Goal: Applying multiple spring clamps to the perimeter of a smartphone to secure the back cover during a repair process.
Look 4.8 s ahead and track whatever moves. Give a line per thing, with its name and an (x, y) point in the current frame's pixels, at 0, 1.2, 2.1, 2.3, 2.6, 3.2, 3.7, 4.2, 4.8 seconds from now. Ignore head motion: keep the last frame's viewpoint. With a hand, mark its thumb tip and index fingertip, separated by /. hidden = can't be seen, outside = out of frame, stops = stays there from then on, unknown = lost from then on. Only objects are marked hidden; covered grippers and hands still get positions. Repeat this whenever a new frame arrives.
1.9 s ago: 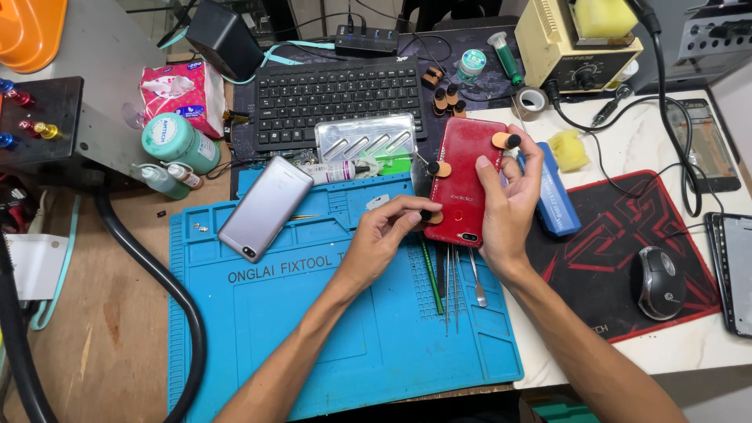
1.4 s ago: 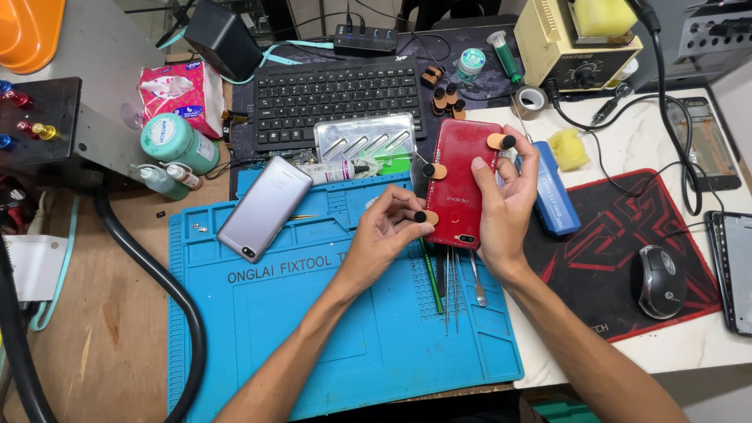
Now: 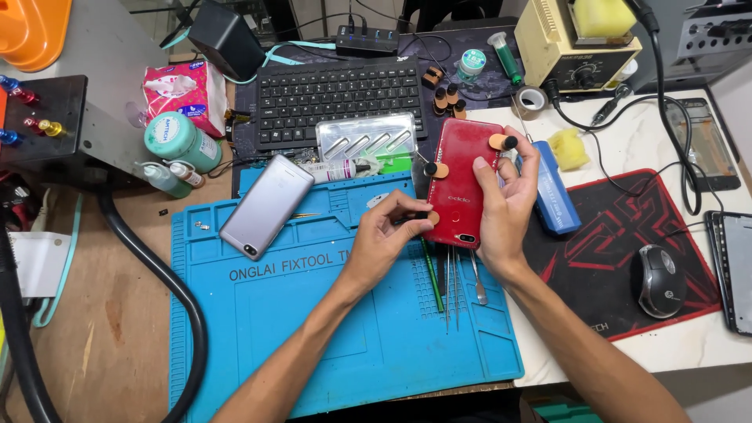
red smartphone: (463, 183) (463, 183) (463, 185) (462, 186) (462, 185) (448, 188) (418, 203) (410, 209) (490, 164)
orange clamp with black knob: (429, 217) (428, 215) (426, 215) (426, 216) (423, 217) (416, 226) (398, 251) (391, 254) (455, 193)
orange clamp with black knob: (436, 170) (436, 168) (434, 170) (434, 171) (432, 171) (421, 179) (388, 205) (381, 207) (469, 148)
orange clamp with black knob: (502, 142) (502, 142) (500, 141) (499, 142) (497, 140) (478, 141) (440, 154) (430, 160) (536, 130)
left hand: (432, 221)/(427, 208) (425, 215)/(429, 207) (434, 222)/(423, 204) (431, 218)/(424, 208) (432, 219)/(427, 190) (442, 227)/(429, 173) (417, 205)/(406, 164) (417, 205)/(405, 165) (442, 168)/(446, 144)
right hand: (481, 159)/(508, 129) (481, 159)/(507, 130) (481, 160)/(508, 129) (480, 159)/(510, 128) (477, 157)/(506, 125) (460, 161)/(484, 127) (430, 182)/(442, 137) (415, 189)/(423, 144) (511, 135)/(526, 112)

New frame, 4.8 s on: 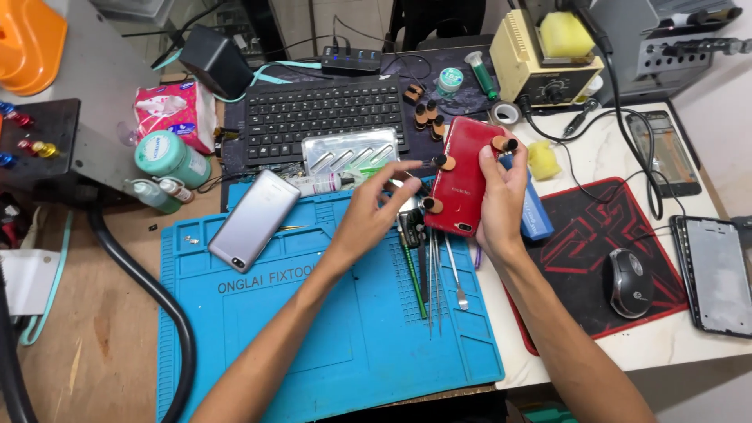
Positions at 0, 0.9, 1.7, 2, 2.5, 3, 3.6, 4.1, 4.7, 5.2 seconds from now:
red smartphone: (464, 176) (477, 173) (414, 212) (406, 216) (408, 212) (410, 215) stops
orange clamp with black knob: (432, 204) (441, 200) (392, 253) (385, 257) (386, 254) (387, 255) (393, 246) (392, 249) stops
orange clamp with black knob: (444, 162) (454, 158) (388, 208) (380, 215) (382, 211) (385, 210) (393, 202) (391, 205) stops
orange clamp with black knob: (504, 145) (517, 139) (437, 169) (429, 175) (434, 172) (436, 172) (446, 166) (443, 169) stops
orange clamp with black knob: (437, 128) hidden (367, 178) (360, 183) (367, 182) (365, 187) (348, 191) (350, 192) (350, 194) (347, 189)
left hand: (417, 181)/(422, 159) (447, 127)/(442, 117) (361, 176)/(355, 177) (359, 179)/(350, 185) (371, 183)/(361, 184) (359, 175)/(374, 170) (334, 173)/(348, 175) (338, 169)/(346, 178) (343, 172)/(346, 174) (359, 179)/(351, 177)
right hand: (481, 150)/(495, 128) (513, 139)/(510, 123) (413, 185)/(430, 149) (406, 191)/(424, 154) (411, 187)/(429, 150) (411, 187)/(427, 154) (420, 182)/(438, 148) (417, 185)/(436, 152) stops

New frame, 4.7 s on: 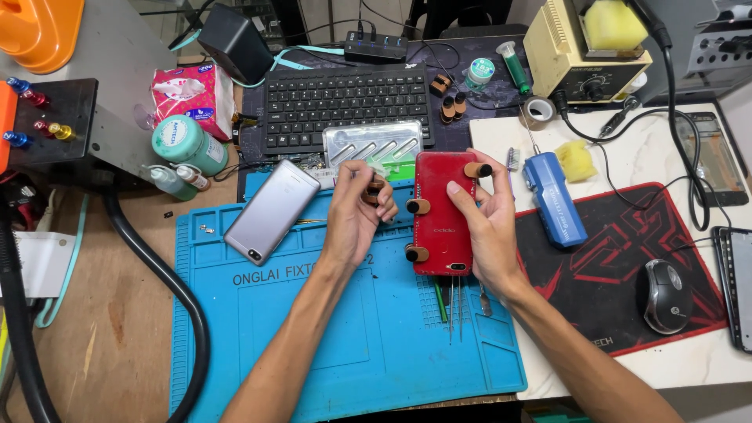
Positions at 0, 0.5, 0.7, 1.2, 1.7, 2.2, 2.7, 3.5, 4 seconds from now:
orange clamp with black knob: (477, 170) (476, 173) (473, 172) (471, 173) (469, 173) stops
orange clamp with black knob: (374, 192) (371, 186) (376, 188) (391, 182) (397, 179) (399, 180) (405, 181) stops
left hand: (368, 168)/(370, 170) (385, 177)/(376, 174) (367, 167)/(373, 171) (389, 173)/(394, 173) (392, 175)/(395, 171) (388, 174)/(401, 168) (418, 191)/(398, 174) (418, 194)/(404, 164) (410, 189)/(406, 180)
right hand: (448, 187)/(469, 150) (448, 189)/(467, 152) (446, 189)/(464, 154) (443, 189)/(461, 154) (443, 192)/(459, 155) (438, 192)/(453, 155) (440, 191)/(458, 152) (440, 191)/(456, 154) (439, 193)/(454, 156)

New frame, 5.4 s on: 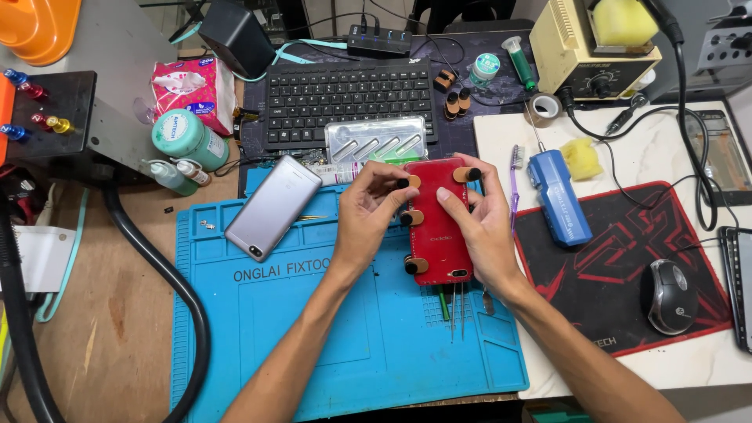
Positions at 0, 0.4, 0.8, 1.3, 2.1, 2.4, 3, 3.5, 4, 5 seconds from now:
red smartphone: (438, 221) (439, 221) (437, 223) (438, 224) (435, 217) (433, 219) stops
orange clamp with black knob: (416, 266) (417, 265) (411, 266) (410, 263) (404, 259) (406, 261) (399, 260) stops
orange clamp with black knob: (412, 217) (412, 216) (408, 219) (413, 215) (407, 211) (408, 211) (401, 210) stops
left hand: (415, 188)/(407, 174) (411, 185)/(420, 175) (410, 185)/(410, 178) (415, 185)/(398, 144) (445, 219)/(427, 166) (443, 219)/(425, 167) (434, 222)/(417, 167) stops
right hand: (440, 191)/(456, 153) (441, 191)/(456, 154) (440, 192)/(454, 154) (441, 190)/(453, 155) (450, 184)/(456, 157) (462, 175)/(477, 168) (455, 179)/(471, 167) (457, 181)/(471, 166) (463, 175)/(459, 159) (461, 177)/(471, 156)

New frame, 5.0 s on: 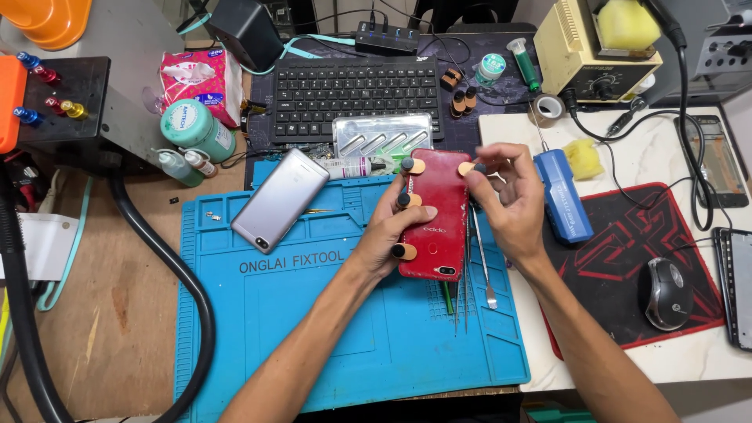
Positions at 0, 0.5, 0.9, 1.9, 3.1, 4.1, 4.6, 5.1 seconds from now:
red smartphone: (436, 214) (429, 207) (396, 182) (393, 165) (431, 123) (409, 124) (400, 151) (399, 170)
orange clamp with black knob: (404, 251) (403, 243) (377, 224) (376, 211) (425, 164) (403, 164) (386, 194) (387, 214)
orange clamp with black knob: (409, 200) (403, 193) (368, 174) (365, 163) (405, 123) (384, 122) (374, 147) (374, 168)
orange clamp with black knob: (472, 169) (460, 163) (420, 132) (415, 112) (441, 69) (420, 70) (416, 99) (418, 120)
orange clamp with black knob: (412, 166) (406, 160) (362, 141) (359, 126) (392, 92) (370, 91) (364, 113) (366, 134)
orange clamp with black knob: (458, 103) (458, 103) (458, 103) (458, 103) (461, 104) (436, 112) (427, 143) (425, 163)
left hand: (439, 213)/(429, 164) (433, 204)/(418, 158) (398, 182)/(375, 142) (401, 162)/(374, 121) (438, 116)/(413, 109) (417, 118)/(394, 109) (409, 150)/(390, 133) (408, 167)/(388, 139)
right hand: (470, 170)/(480, 151) (472, 168)/(468, 146) (459, 155)/(455, 148) (462, 101)/(456, 83) (461, 98)/(475, 94) (439, 118)/(445, 101) (426, 151)/(421, 131) (432, 168)/(428, 147)

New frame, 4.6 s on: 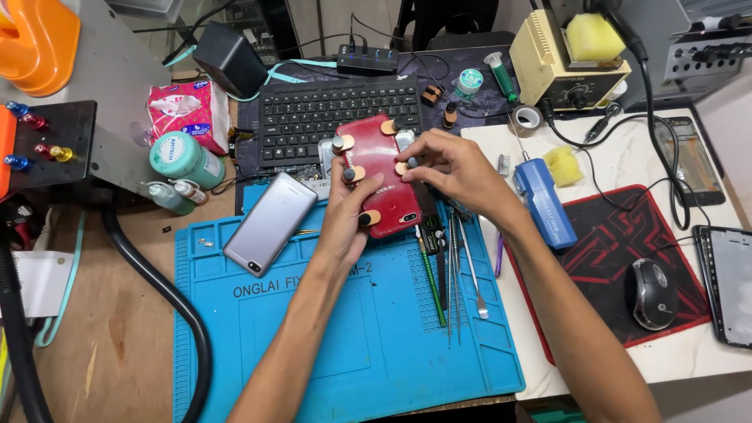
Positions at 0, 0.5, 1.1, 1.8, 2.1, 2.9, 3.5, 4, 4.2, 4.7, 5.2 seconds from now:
red smartphone: (380, 176) (380, 194) (374, 196) (376, 196) (380, 196) (375, 195) (362, 184) stops
orange clamp with black knob: (369, 219) (371, 238) (365, 241) (367, 241) (369, 243) (365, 240) (357, 226) stops
orange clamp with black knob: (354, 174) (356, 194) (350, 198) (352, 197) (355, 198) (351, 196) (334, 188) (333, 186) (335, 187) stops
orange clamp with black knob: (391, 126) (395, 145) (389, 148) (391, 147) (396, 148) (393, 147) (362, 133) (361, 125) (364, 125) (367, 126) (369, 129)
orange clamp with black knob: (342, 142) (346, 162) (339, 166) (341, 165) (345, 166) (342, 162) (317, 160) (314, 156) (316, 156) stops
orange clamp with black knob: (405, 166) (406, 185) (402, 186) (403, 186) (407, 188) (403, 186) (382, 164) (383, 162) (386, 163) stops
orange clamp with black knob: (450, 114) (450, 114) (450, 114) (450, 114) (450, 114) (450, 114) (445, 115) (442, 115) (441, 120) (422, 189) (420, 200)
left hand: (388, 175)/(369, 159) (388, 191)/(368, 165) (383, 196)/(363, 167) (385, 196)/(365, 165) (388, 196)/(367, 166) (384, 194)/(365, 166) (373, 193)/(344, 165) (378, 195)/(336, 154) stops
right hand: (405, 174)/(399, 155) (412, 190)/(407, 170) (407, 191)/(403, 170) (407, 189)/(403, 174) (408, 189)/(412, 178) (406, 186)/(405, 176) (446, 130)/(435, 113) (443, 117)/(442, 110) (436, 122)/(450, 118) (434, 184)/(443, 180) (419, 202)/(429, 193)

